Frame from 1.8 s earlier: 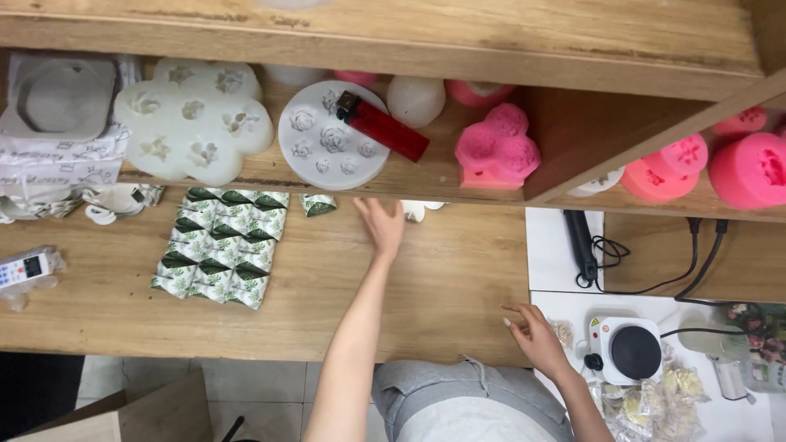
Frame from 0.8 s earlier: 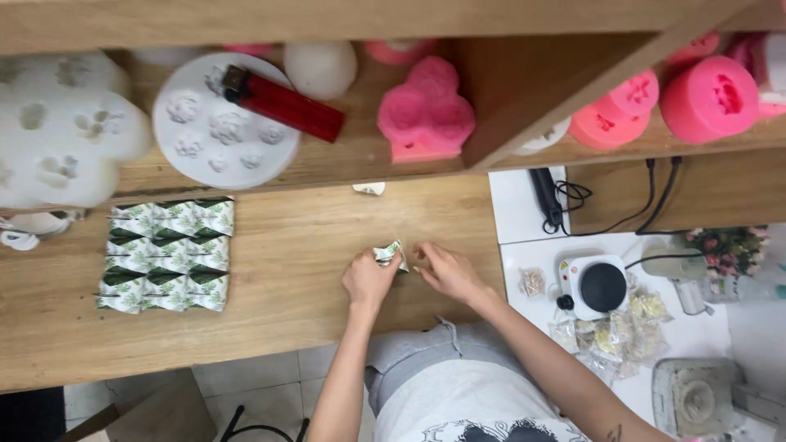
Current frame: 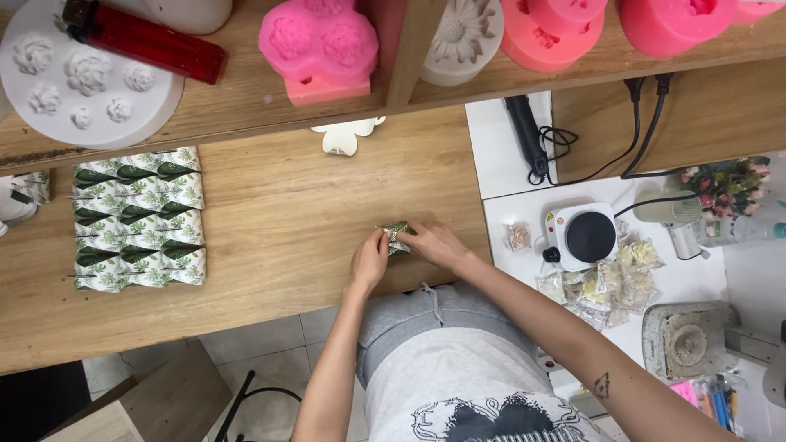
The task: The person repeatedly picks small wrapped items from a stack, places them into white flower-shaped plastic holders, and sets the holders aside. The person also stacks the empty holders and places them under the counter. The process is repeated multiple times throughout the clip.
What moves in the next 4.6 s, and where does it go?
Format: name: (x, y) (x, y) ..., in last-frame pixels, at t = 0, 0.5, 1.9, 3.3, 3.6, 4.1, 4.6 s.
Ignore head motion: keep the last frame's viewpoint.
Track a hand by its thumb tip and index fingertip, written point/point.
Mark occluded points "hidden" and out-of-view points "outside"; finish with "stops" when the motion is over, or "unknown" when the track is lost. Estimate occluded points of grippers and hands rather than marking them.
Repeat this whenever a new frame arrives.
leaf-patterned paper gift box: (395, 237) (388, 233) (402, 234) (400, 283) (398, 282) (379, 261) (374, 252)
left hand: (386, 233)/(385, 236) (379, 234)/(374, 236) (398, 244)/(396, 247) (402, 277)/(395, 270) (393, 267)/(392, 261) (375, 250)/(373, 252) (373, 243)/(369, 243)
right hand: (408, 244)/(401, 236) (402, 254)/(398, 223) (413, 245)/(409, 238) (418, 282)/(410, 279) (411, 277)/(406, 272) (396, 259)/(392, 252) (386, 256)/(387, 250)

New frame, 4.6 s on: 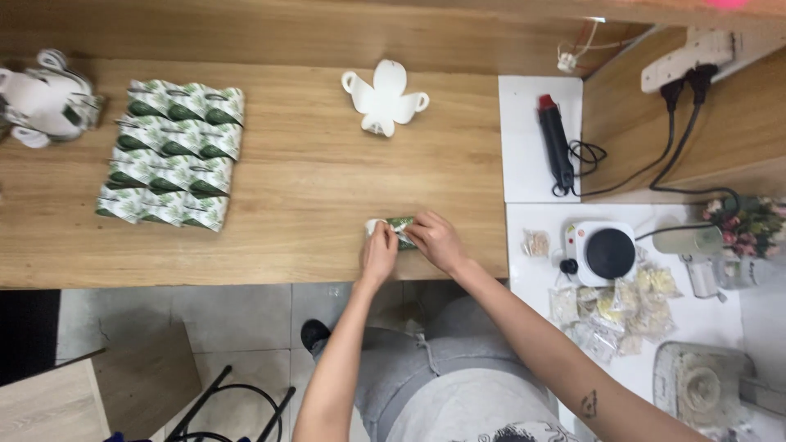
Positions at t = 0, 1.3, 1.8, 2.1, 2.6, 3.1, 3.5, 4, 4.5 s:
leaf-patterned paper gift box: (394, 232) (401, 229) (398, 234) (412, 238) (417, 241) (403, 246) (392, 240) (378, 102) (368, 93)
white flower candle in clear wrapper: hidden (399, 231) (404, 229) (557, 239) (657, 292) hidden hidden hidden hidden
left hand: (391, 228)/(387, 229) (404, 268)/(385, 205) (412, 268)/(383, 209) (424, 272)/(389, 218) (427, 275)/(395, 224) (419, 271)/(386, 243) (405, 260)/(381, 239) (389, 206)/(370, 181) (322, 230)/(308, 224)
right hand: (407, 236)/(408, 231) (435, 229)/(435, 216) (411, 245)/(417, 216) (547, 251)/(577, 239) (651, 296)/(673, 298) (431, 247)/(438, 200) (409, 215)/(406, 210) (414, 100)/(410, 91) (379, 106)/(386, 81)

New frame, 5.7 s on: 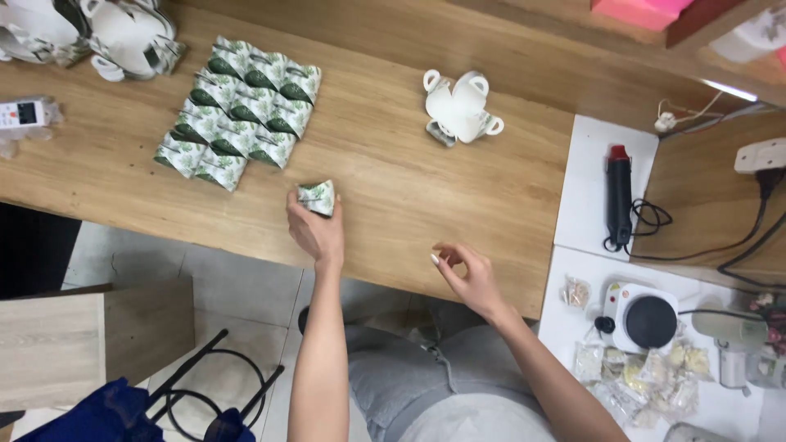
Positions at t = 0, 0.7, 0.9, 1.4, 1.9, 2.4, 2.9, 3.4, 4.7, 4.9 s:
leaf-patterned paper gift box: (317, 198) (431, 241) (437, 246) (435, 247) (438, 247) (436, 240) (426, 229) (428, 229) (433, 235) (432, 234)
left hand: (342, 202)/(302, 192) (446, 264)/(416, 244) (430, 239)/(422, 242) (430, 240)/(425, 245) (433, 236)/(427, 232) (424, 250)/(438, 223) (413, 238)/(418, 210) (460, 262)/(455, 250) (434, 231)/(428, 233) (433, 228)/(429, 232)
right hand: (436, 263)/(438, 252) (446, 250)/(454, 238) (448, 250)/(451, 242) (450, 255)/(454, 248) (447, 254)/(454, 236) (456, 251)/(463, 242) (444, 236)/(447, 225) (447, 231)/(448, 227) (451, 239)/(458, 236) (452, 246)/(453, 228)

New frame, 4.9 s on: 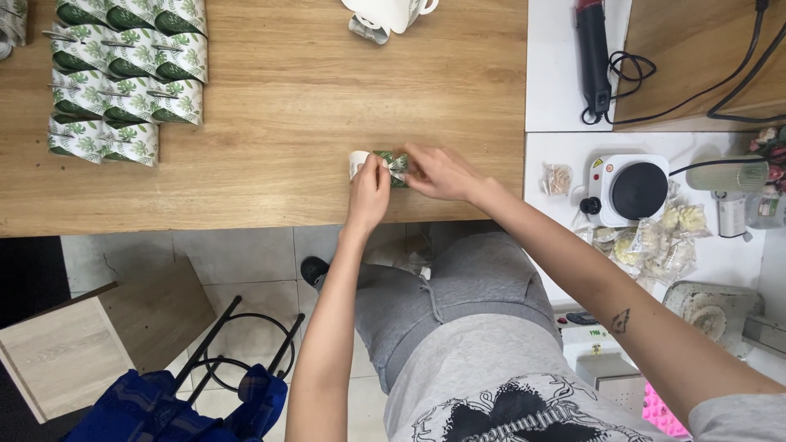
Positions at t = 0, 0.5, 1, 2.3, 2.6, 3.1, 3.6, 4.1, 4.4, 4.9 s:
leaf-patterned paper gift box: (386, 169) (391, 174) (390, 175) (395, 169) (397, 168) (401, 170) (414, 172) (427, 177) (425, 187) (400, 133)
pink flower candle in clear wrapper: hidden (387, 166) (391, 168) (468, 104) (483, 96) (494, 105) (613, 177) (686, 245) stops
left hand: (383, 163)/(381, 168) (400, 194)/(371, 145) (407, 208)/(370, 142) (412, 203)/(375, 139) (416, 203)/(379, 139) (419, 203)/(382, 140) (421, 200)/(392, 151) (406, 179)/(400, 162) (388, 197)/(391, 187) (362, 188)/(343, 164)
right hand: (403, 178)/(399, 158) (425, 162)/(434, 157) (417, 164)/(413, 148) (489, 130)/(492, 109) (501, 128)/(502, 108) (511, 136)/(512, 118) (619, 206)/(626, 196) (684, 278)/(700, 271) (641, 206)/(654, 201) (447, 116)/(443, 108)

